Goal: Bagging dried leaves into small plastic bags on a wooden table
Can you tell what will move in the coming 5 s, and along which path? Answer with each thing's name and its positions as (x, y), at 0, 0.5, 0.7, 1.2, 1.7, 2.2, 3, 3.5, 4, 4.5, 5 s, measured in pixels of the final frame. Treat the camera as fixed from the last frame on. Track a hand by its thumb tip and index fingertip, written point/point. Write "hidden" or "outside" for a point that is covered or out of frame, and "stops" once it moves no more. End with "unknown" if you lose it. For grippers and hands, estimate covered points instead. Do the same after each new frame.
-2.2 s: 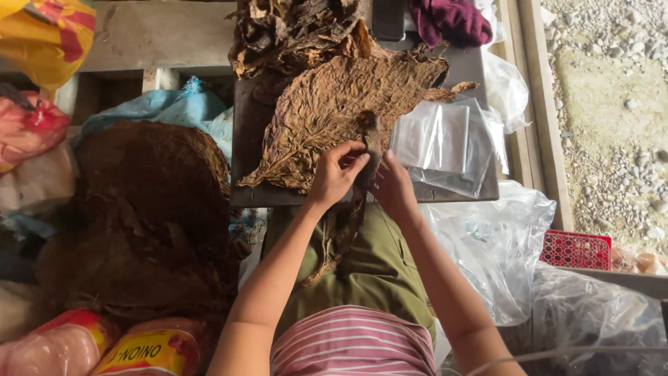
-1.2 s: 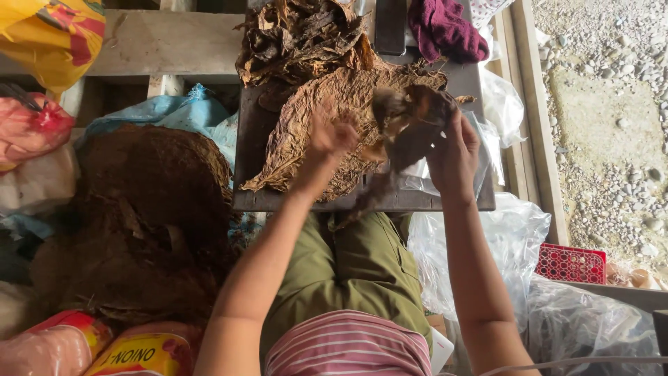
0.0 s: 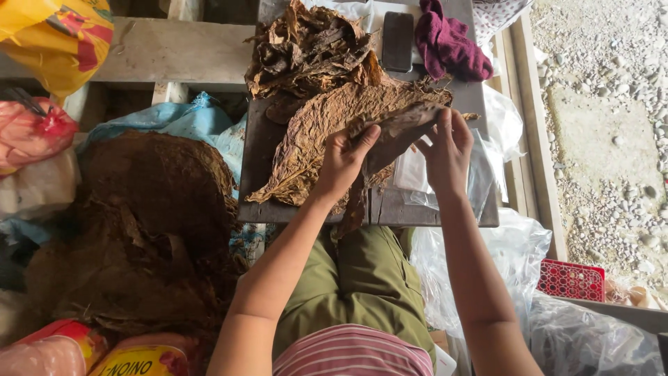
long narrow dried leaf: (384, 141) (385, 162) (387, 159) (395, 163) (396, 163) (389, 169) (381, 154) (355, 76) (383, 116) (372, 133) (380, 126)
left hand: (378, 133)/(381, 143) (399, 161)/(392, 149) (393, 156)/(394, 152) (395, 159)/(397, 158) (383, 150)/(392, 155) (369, 142)/(380, 151) (349, 154)/(349, 140) (420, 86)/(424, 65) (375, 161)/(362, 155) (361, 160)/(353, 155) (356, 176)/(350, 170)
right hand: (446, 112)/(431, 115) (397, 143)/(397, 143) (399, 144)/(399, 146) (425, 146)/(419, 139) (409, 172)/(413, 160) (412, 169)/(402, 164) (447, 154)/(449, 145) (367, 151)/(363, 154) (378, 151)/(367, 168) (377, 164)/(374, 167) (374, 172)/(374, 177)

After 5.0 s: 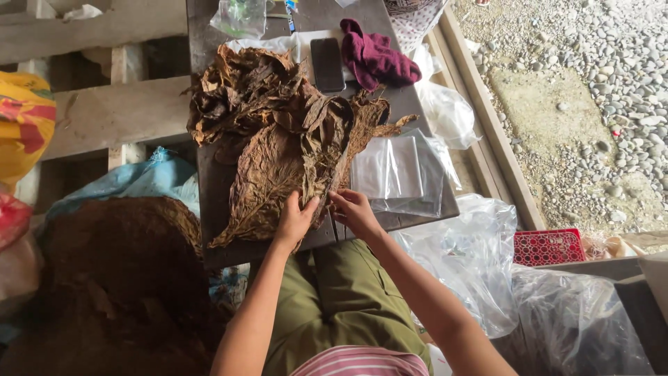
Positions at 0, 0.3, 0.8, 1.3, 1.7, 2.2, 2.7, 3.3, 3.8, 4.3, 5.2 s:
long narrow dried leaf: (326, 146) (324, 148) (302, 199) (296, 141) (301, 156) (307, 154) (299, 164) (299, 164) (306, 163) (298, 183) (312, 189)
broad wrinkled dried leaf: (292, 167) (292, 167) (292, 167) (292, 167) (292, 167) (292, 167) (292, 167) (275, 167) (281, 175) (285, 202) (292, 203)
left hand: (312, 199)/(306, 195) (318, 202)/(301, 176) (296, 260)/(301, 236) (235, 232)/(218, 179) (240, 224)/(241, 179) (229, 206)/(228, 186) (245, 231)/(234, 247) (262, 229)/(260, 236) (256, 208)/(266, 211) (259, 247)/(256, 238) (239, 206)/(242, 213)
right hand: (328, 192)/(330, 196) (329, 190)/(335, 194) (335, 161)/(334, 151) (360, 100)/(368, 58) (366, 144)/(374, 113) (364, 166)/(379, 149) (332, 167)/(347, 166) (307, 237)/(304, 224) (309, 226)/(311, 223) (367, 164)/(344, 168) (378, 170)/(377, 168)

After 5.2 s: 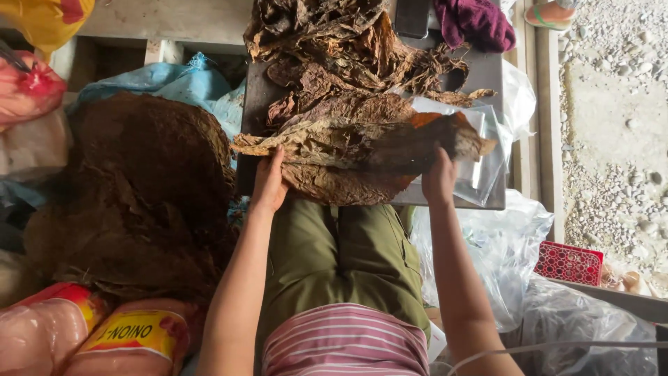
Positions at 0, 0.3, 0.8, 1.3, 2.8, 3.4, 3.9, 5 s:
long narrow dried leaf: (360, 144) (313, 140) (303, 147) (310, 145) (301, 144) (308, 148) (382, 134) (387, 141)
broad wrinkled dried leaf: (350, 155) (344, 153) (339, 152) (348, 146) (347, 143) (348, 157) (373, 146) (375, 145)
left hand: (283, 142)/(281, 150) (286, 140)/(280, 150) (281, 143)/(279, 152) (286, 139)/(289, 141) (372, 163)/(351, 133) (306, 155)/(278, 152) (391, 155)/(369, 123) (383, 164)/(378, 134)
right hand: (435, 143)/(433, 141) (331, 156)/(349, 138) (330, 169)/(335, 146) (330, 175)/(330, 159) (353, 159)/(364, 121) (335, 179)/(347, 145) (369, 165)/(369, 142) (399, 148)/(388, 149)

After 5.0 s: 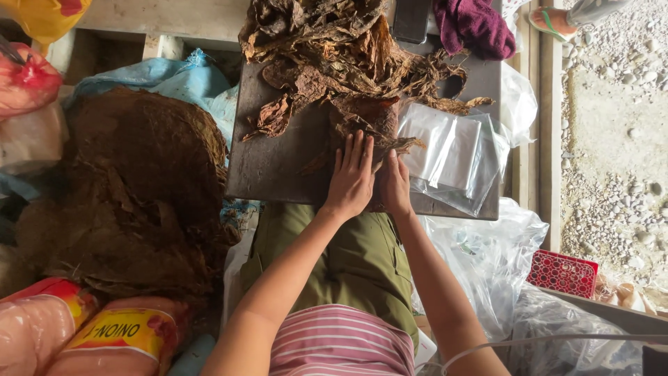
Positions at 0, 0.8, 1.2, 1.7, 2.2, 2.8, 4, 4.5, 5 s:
broad wrinkled dried leaf: (367, 148) (362, 149) (361, 148) (363, 153) (366, 153) (367, 159) (370, 140) (365, 139) (359, 180)
left hand: (374, 169)/(371, 138) (371, 176)/(367, 144) (379, 189)/(371, 153) (382, 190)/(373, 157) (369, 178)/(363, 137) (368, 154)/(365, 130) (353, 142)/(349, 147) (367, 174)/(362, 148) (336, 207)/(344, 193)
right hand: (393, 152)/(381, 152) (395, 144)/(388, 136) (374, 149)/(371, 126) (377, 159)/(365, 148) (363, 167)/(361, 157) (398, 174)/(380, 160) (396, 148)/(406, 138) (367, 171)/(362, 146) (365, 212)/(366, 192)

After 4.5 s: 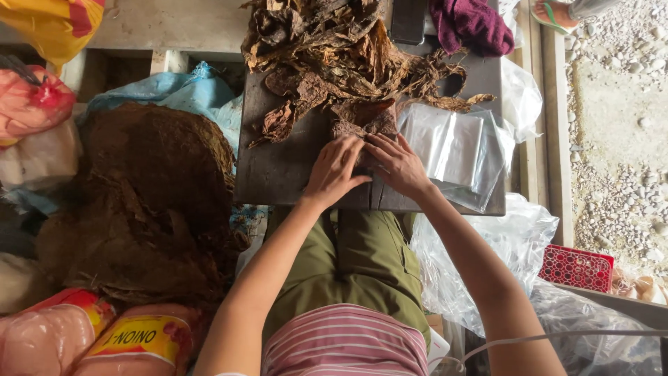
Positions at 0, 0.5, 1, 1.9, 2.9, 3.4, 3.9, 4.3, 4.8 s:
broad wrinkled dried leaf: (364, 136) (361, 177) (357, 158) (356, 166) (302, 138) (301, 145) (300, 156) stops
small clear plastic bag: hidden hidden hidden hidden hidden (426, 138) (389, 156) (383, 160) (361, 142)
left hand: (368, 170)/(362, 145) (340, 205)/(346, 190) (345, 143)/(332, 145) (353, 157)/(344, 157) (318, 140)/(312, 115) (328, 146)/(315, 123) (397, 155)/(400, 147) (390, 158)/(401, 154) (362, 134)/(364, 155)
right hand: (368, 167)/(362, 143) (368, 208)/(368, 188) (366, 139)/(373, 128) (358, 159)/(357, 146) (419, 157)/(421, 150) (448, 147)/(446, 152) (377, 195)/(382, 181) (433, 163)/(422, 152) (438, 155)/(425, 174)

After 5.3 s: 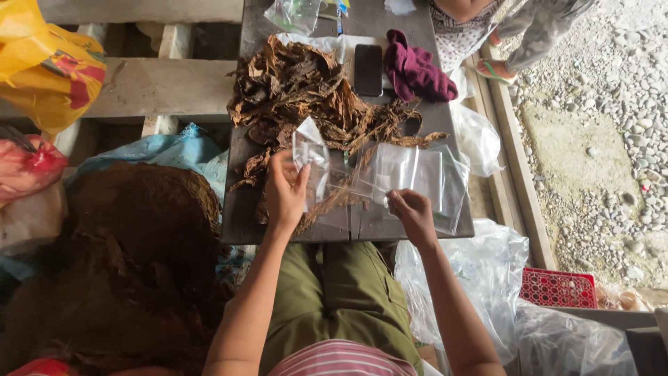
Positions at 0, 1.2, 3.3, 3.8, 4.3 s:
small clear plastic bag: (318, 167) (328, 209) (374, 204) (387, 218) (375, 186)
left hand: (309, 166)/(301, 162) (308, 203)/(311, 207) (380, 258)/(424, 239) (411, 310)/(450, 302) (348, 148)/(347, 150)
right hand: (389, 192)/(388, 200) (344, 232)/(352, 237) (381, 217)/(363, 202) (392, 199)/(367, 174) (391, 193)/(381, 181)

